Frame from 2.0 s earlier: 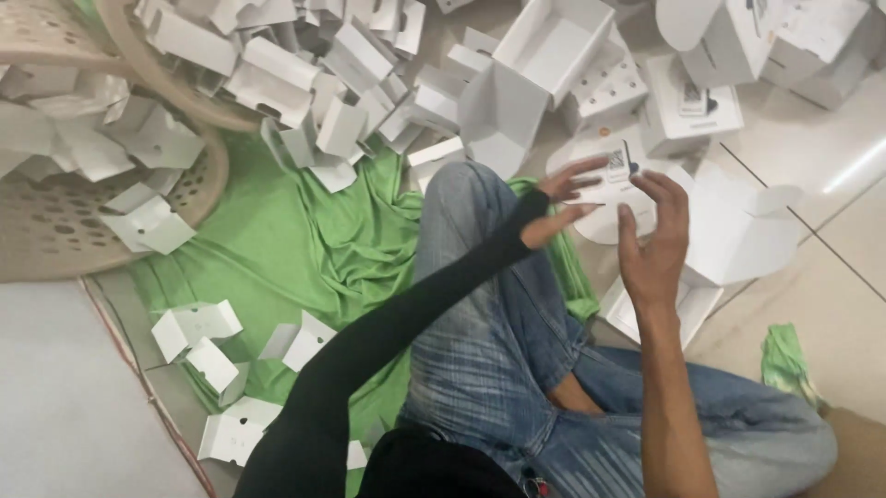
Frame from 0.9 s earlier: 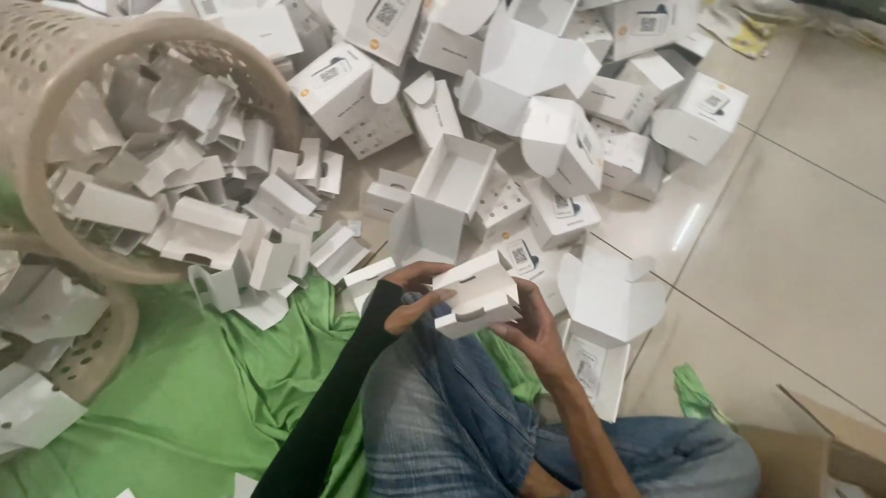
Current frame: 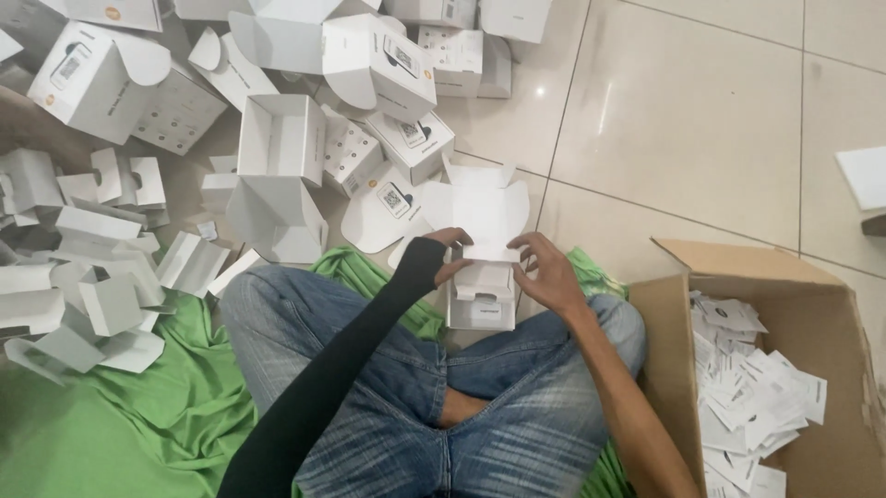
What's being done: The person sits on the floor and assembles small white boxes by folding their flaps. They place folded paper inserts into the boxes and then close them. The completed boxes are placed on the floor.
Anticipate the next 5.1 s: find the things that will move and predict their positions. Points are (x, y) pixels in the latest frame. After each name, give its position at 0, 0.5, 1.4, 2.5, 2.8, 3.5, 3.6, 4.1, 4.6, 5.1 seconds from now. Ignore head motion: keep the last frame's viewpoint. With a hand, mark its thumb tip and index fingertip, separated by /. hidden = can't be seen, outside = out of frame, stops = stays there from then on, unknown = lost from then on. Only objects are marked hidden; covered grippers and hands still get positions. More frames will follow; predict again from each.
white folded insert with slots: (483, 277) (465, 268) (394, 340) hidden hidden hidden hidden hidden hidden hidden
white folded insert with round notches: hidden hidden outside (467, 270) (491, 253) (497, 242) (496, 241) (506, 238) (515, 236) (504, 234)
left hand: (470, 260)/(465, 244) (450, 258)/(451, 243) outside (428, 285)/(423, 224) (465, 251)/(458, 201) (470, 259)/(470, 209) (471, 257)/(472, 207) (479, 252)/(481, 203) stops
right hand: (511, 267)/(507, 247) (481, 260)/(478, 245) outside (509, 291)/(505, 238) (531, 261)/(528, 215) (525, 265)/(525, 213) (524, 265)/(524, 215) (529, 262)/(525, 213) (542, 257)/(543, 209) (532, 254)/(529, 207)

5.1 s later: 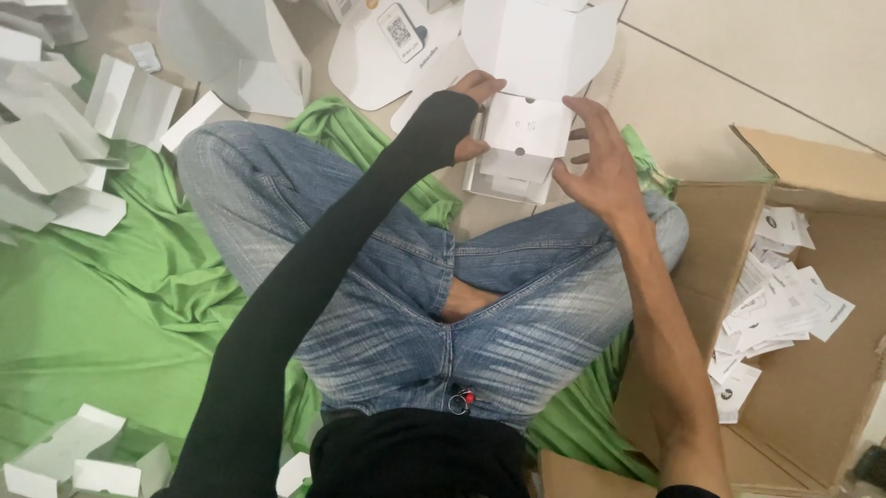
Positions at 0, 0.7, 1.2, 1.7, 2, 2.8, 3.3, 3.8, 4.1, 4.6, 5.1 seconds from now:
white product box with QR code lid: (518, 149) (508, 138) (547, 117) (529, 128) (528, 140) (514, 154) (531, 143) (576, 101) (582, 84) (580, 87) (584, 119)
white folded insert with round notches: (525, 131) (508, 148) (540, 145) (523, 153) hidden hidden hidden hidden hidden hidden hidden
left hand: (488, 149)/(501, 78) (490, 104)/(461, 57) (515, 121)/(522, 45) (489, 131)/(502, 82) (491, 141)/(494, 61) (484, 191)/(470, 146) (504, 175)/(482, 135) (561, 44)/(550, 44) (562, 21)/(553, 22) (565, 61)/(554, 26) (555, 134)/(574, 60)
right hand: (556, 166)/(568, 100) (546, 123)/(582, 80) (578, 124)/(598, 69) (566, 136)/(582, 85) (559, 156)/(590, 93) (534, 201)/(553, 160) (560, 187)/(585, 154) (647, 92)/(648, 62) (634, 91)/(658, 44) (609, 114)/(641, 57) (601, 155)/(633, 116)

